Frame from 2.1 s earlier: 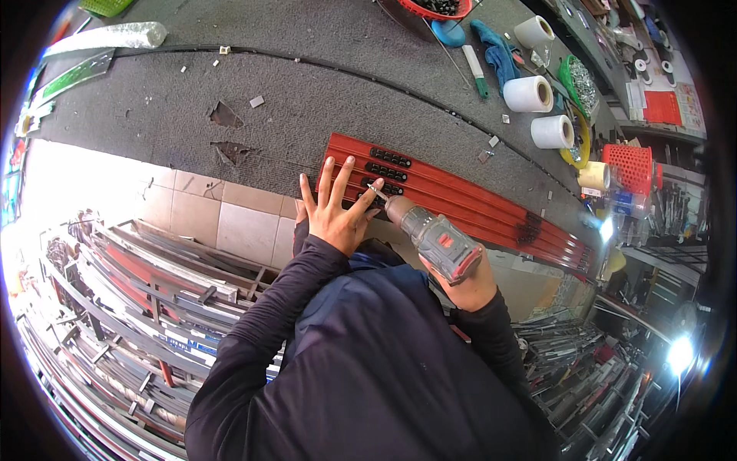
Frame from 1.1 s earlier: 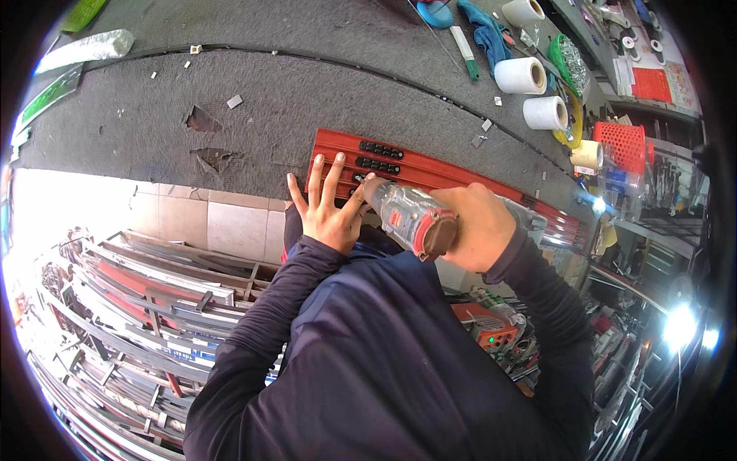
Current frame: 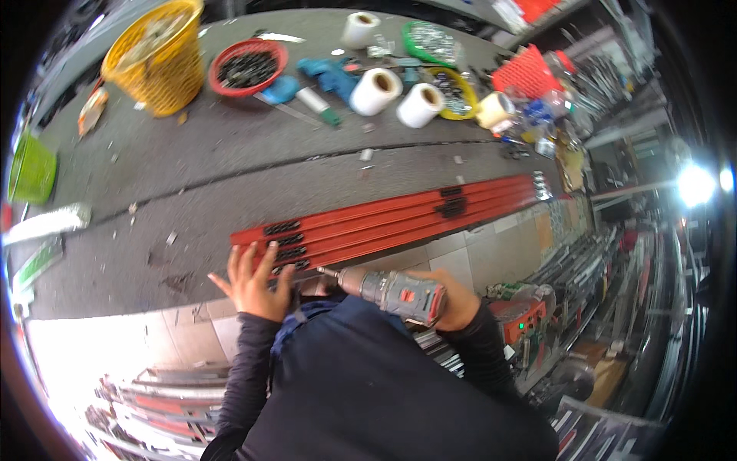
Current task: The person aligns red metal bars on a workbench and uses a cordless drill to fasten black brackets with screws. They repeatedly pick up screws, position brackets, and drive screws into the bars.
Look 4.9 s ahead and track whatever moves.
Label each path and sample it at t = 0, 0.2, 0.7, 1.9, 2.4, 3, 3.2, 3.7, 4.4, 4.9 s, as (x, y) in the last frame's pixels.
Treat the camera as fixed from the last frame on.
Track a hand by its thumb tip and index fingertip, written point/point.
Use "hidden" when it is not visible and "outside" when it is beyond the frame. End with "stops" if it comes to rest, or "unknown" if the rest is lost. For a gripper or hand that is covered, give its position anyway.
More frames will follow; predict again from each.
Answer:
cordless drill: (397, 295) (416, 307) (430, 298) (409, 253) (389, 288) (343, 256) (341, 253) (333, 248) (299, 254) (365, 287)
small screw: hidden hidden hidden (325, 252) (293, 273) (285, 245) (284, 245) (282, 243) hidden hidden
left hand: (291, 272)/(273, 247) (325, 212)/(324, 194) (352, 163)/(349, 159) (314, 258)/(315, 249) (286, 279)/(290, 264) (304, 274)/(286, 239) (305, 274)/(289, 240) (305, 278)/(288, 242) (301, 279)/(286, 254) (283, 290)/(269, 242)
right hand: (402, 319)/(392, 290) (411, 329)/(409, 308) (422, 316)/(425, 297) (401, 278)/(406, 260) (385, 300)/(381, 290) (337, 282)/(338, 267) (337, 280)/(338, 264) (343, 268)/(337, 255) (323, 260)/(319, 239) (387, 311)/(370, 275)

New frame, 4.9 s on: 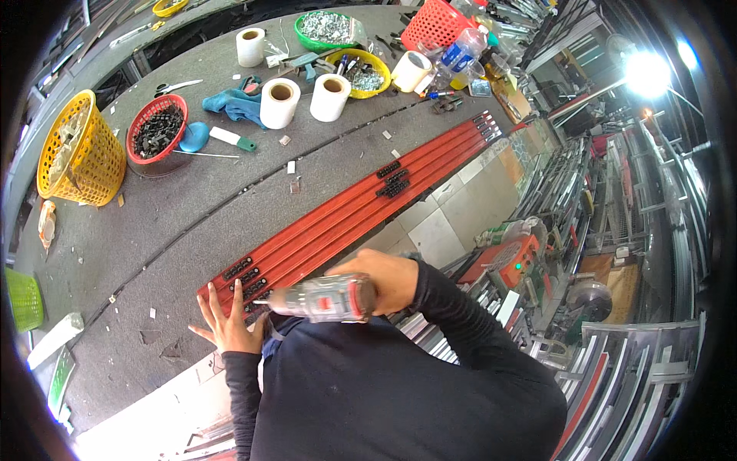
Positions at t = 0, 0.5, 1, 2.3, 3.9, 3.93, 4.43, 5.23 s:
cordless drill: (326, 300) (385, 300) (387, 294) (379, 280) (269, 271) (269, 271) (230, 278) (276, 203)
small screw: hidden hidden (282, 187) (295, 262) (241, 272) (241, 272) hidden hidden
left hand: (266, 321)/(235, 283) (294, 187)/(292, 177) (296, 180)/(294, 178) (284, 263)/(291, 258) (283, 304)/(247, 269) (283, 304)/(247, 269) (283, 304)/(251, 274) (282, 305)/(246, 270)
right hand: (356, 315)/(326, 287) (389, 320)/(376, 295) (387, 311)/(376, 286) (370, 299)/(367, 284) (297, 289)/(294, 274) (297, 288)/(294, 273) (268, 285)/(264, 261) (314, 240)/(296, 197)

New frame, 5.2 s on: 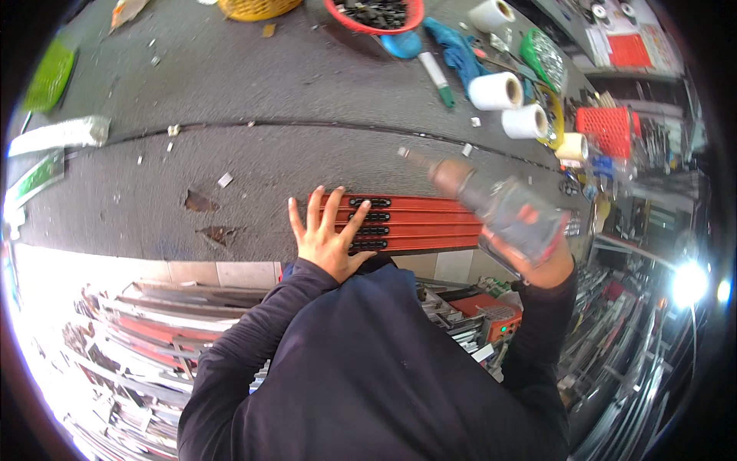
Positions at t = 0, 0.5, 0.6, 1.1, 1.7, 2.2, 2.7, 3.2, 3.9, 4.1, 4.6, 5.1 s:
cordless drill: (510, 213) (573, 176) (564, 165) (558, 161) (573, 168) stops
left hand: (371, 254)/(368, 204) (336, 250)/(341, 196) (327, 249)/(333, 196) (298, 242)/(300, 185) (313, 233)/(321, 181) (327, 232)/(319, 184) (431, 240)/(421, 225) (439, 231)/(395, 210) (395, 210)/(345, 190) (392, 210)/(344, 189) (408, 218)/(355, 194) (433, 227)/(371, 202)
right hand: (484, 246)/(499, 203) (536, 170)/(541, 157) (516, 165)/(531, 147) (527, 160)/(532, 137) (547, 149)/(547, 143) (547, 169)/(560, 150) (508, 229)/(516, 221) (531, 230)/(538, 225) (530, 231)/(561, 220) (528, 228)/(563, 218) (525, 224)/(562, 215) (528, 220)/(561, 214)

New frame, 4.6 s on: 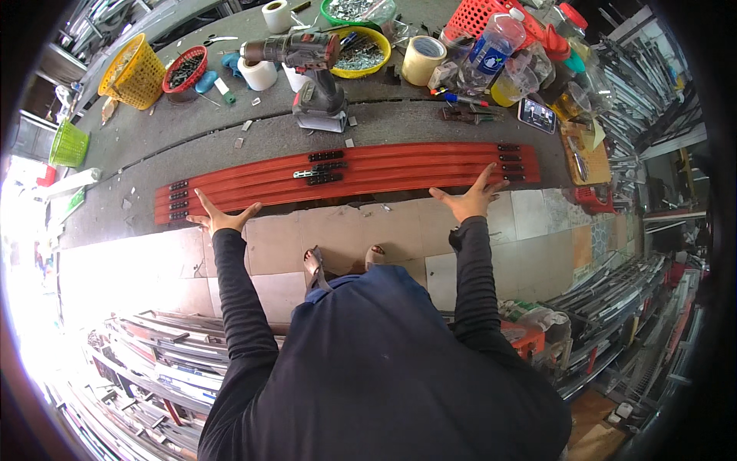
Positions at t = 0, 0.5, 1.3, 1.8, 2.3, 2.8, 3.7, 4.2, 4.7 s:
left hand: (256, 208)/(193, 190) (265, 208)/(195, 191) (261, 209)/(195, 186) (263, 208)/(199, 191) (263, 210)/(242, 196) (260, 206)/(251, 198) (284, 203)/(265, 191) (298, 206)/(279, 188) (273, 208)/(199, 196)
right hand: (430, 190)/(497, 163) (442, 186)/(503, 165) (432, 190)/(499, 167) (429, 192)/(494, 165) (427, 190)/(435, 186) (424, 187)/(431, 187) (422, 186)/(428, 187) (422, 184)/(429, 186) (438, 189)/(505, 170)

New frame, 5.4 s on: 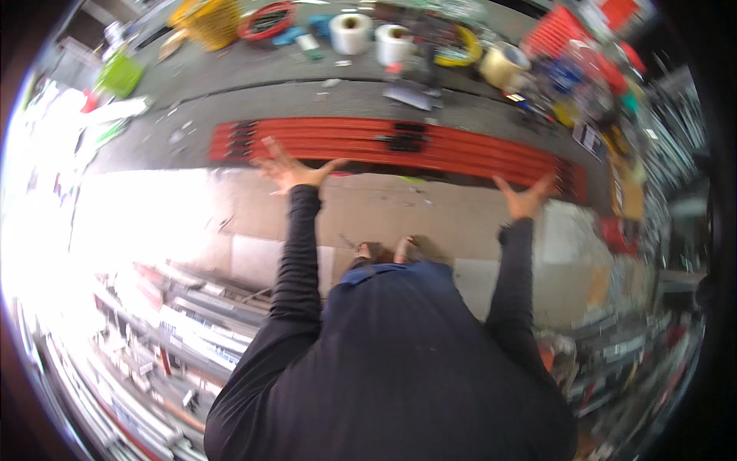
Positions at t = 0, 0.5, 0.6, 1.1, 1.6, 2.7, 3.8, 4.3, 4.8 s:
right hand: (494, 178)/(557, 174) (497, 178)/(556, 176) (497, 178)/(556, 176) (488, 180)/(550, 177) (486, 178)/(550, 176) (489, 177)/(500, 171) (479, 168)/(495, 167) (479, 164)/(496, 161) (487, 169)/(489, 165)

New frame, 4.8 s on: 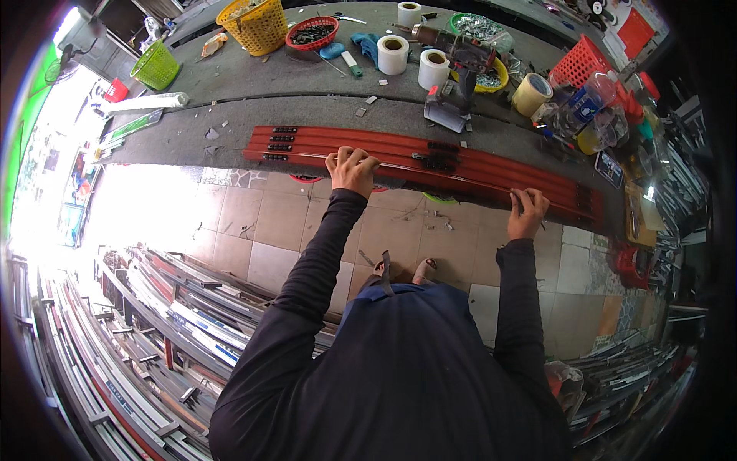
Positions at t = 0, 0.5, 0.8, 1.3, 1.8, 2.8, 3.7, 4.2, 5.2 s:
left hand: (373, 167)/(374, 166) (325, 153)/(316, 139) (240, 140)/(228, 145) (236, 147)/(227, 156) (237, 149)/(229, 156) (239, 148)/(228, 153) (355, 192)/(293, 158) (366, 188)/(304, 147) (367, 181)/(303, 146)
right hand: (512, 193)/(514, 190) (544, 198)/(550, 195) (596, 218)/(602, 217) (594, 226)/(592, 221) (593, 222)/(593, 220) (595, 220)/(597, 223) (523, 210)/(574, 206) stops

